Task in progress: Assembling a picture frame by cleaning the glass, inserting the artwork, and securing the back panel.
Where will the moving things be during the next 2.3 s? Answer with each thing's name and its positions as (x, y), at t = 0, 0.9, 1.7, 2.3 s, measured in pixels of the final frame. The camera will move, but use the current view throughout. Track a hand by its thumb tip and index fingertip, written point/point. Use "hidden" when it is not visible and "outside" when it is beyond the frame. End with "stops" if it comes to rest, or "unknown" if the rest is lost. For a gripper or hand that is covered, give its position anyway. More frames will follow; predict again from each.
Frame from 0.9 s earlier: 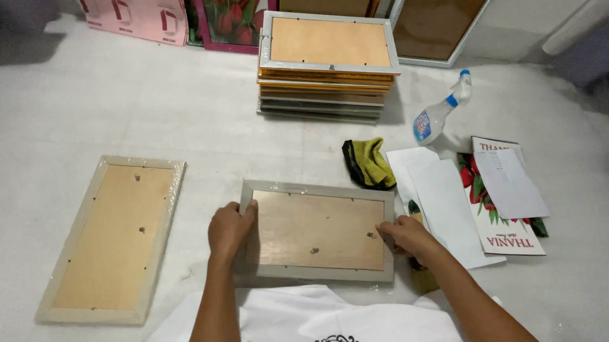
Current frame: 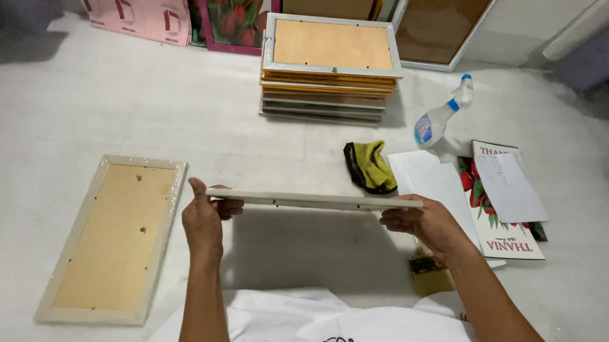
gold picture frame with red tulip print: (314, 200) (259, 186) (102, 234) (104, 232)
left hand: (189, 177)/(230, 192) (182, 217)/(184, 204) (76, 313)/(76, 295) (88, 303)/(92, 293)
right hand: (401, 211)/(391, 203) (416, 192)/(374, 202) (232, 296)/(245, 262) (234, 299)/(244, 263)

